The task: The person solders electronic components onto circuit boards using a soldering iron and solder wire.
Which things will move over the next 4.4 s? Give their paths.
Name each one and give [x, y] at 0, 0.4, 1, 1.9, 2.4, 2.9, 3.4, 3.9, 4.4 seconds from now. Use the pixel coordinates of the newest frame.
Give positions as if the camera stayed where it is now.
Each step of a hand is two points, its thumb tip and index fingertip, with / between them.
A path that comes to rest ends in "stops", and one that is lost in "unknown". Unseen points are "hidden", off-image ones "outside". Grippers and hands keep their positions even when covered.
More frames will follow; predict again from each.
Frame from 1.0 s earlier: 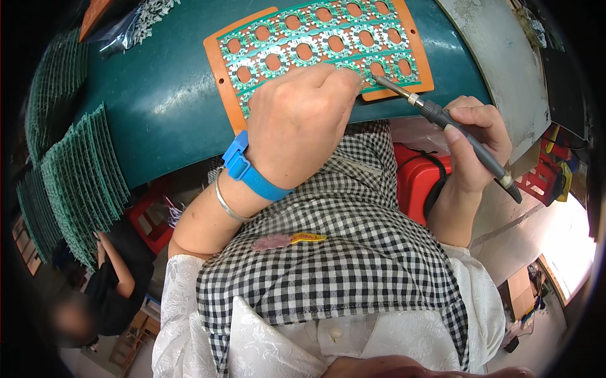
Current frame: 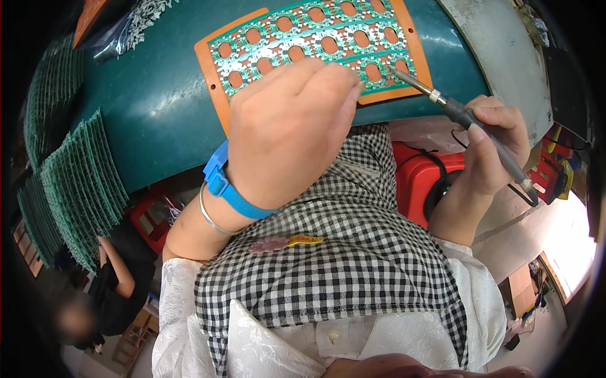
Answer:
grey soldering iron: [464, 117] [460, 115] [473, 119] [482, 120] [468, 114] [480, 116] [566, 135] [543, 67] [463, 9]
thin solder wire: [365, 83] [376, 75] [386, 82] [377, 70] [388, 69] hidden hidden hidden hidden
left hand: [348, 87]/[351, 83] [368, 80]/[359, 80] [374, 87]/[362, 91] [363, 78]/[362, 73] [373, 73]/[371, 67] [369, 89]/[374, 85] [251, 94]/[246, 93] [315, 67]/[293, 30] [337, 95]/[308, 11]
right hand: [473, 131]/[481, 114] [462, 126]/[470, 109] [477, 128]/[486, 114] [493, 136]/[500, 116] [471, 123]/[480, 108] [481, 127]/[489, 111] [563, 135]/[571, 135] [545, 65]/[546, 53] [453, 5]/outside

